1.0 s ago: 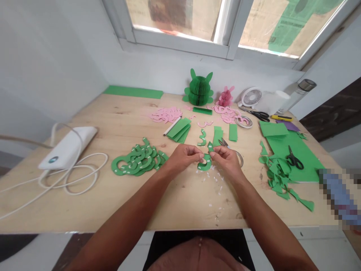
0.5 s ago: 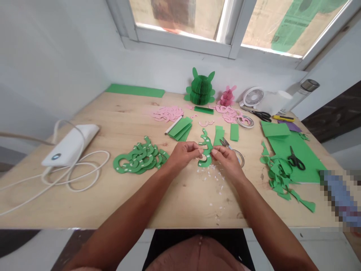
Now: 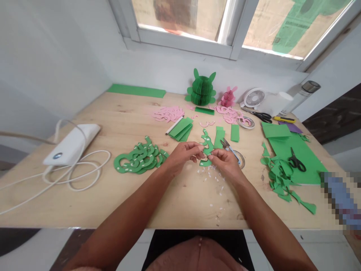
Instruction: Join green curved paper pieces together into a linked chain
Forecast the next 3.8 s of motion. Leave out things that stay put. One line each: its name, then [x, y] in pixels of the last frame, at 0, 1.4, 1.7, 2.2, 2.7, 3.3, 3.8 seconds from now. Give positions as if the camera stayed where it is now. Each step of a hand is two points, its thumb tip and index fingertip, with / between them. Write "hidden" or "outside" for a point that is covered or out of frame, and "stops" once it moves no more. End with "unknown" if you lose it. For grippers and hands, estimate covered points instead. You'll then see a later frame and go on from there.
green curved paper piece with white tape dots: [207, 153] [213, 147] [213, 146] [214, 146] [215, 143] [213, 143] [212, 143]
left hand: [205, 149]/[205, 153] [212, 159]/[213, 152] [211, 158]/[214, 151] [211, 157]/[213, 150] [210, 156]/[211, 150] [209, 155]/[207, 154] [209, 154]/[207, 155]
right hand: [208, 156]/[211, 160] [214, 151]/[215, 156] stops

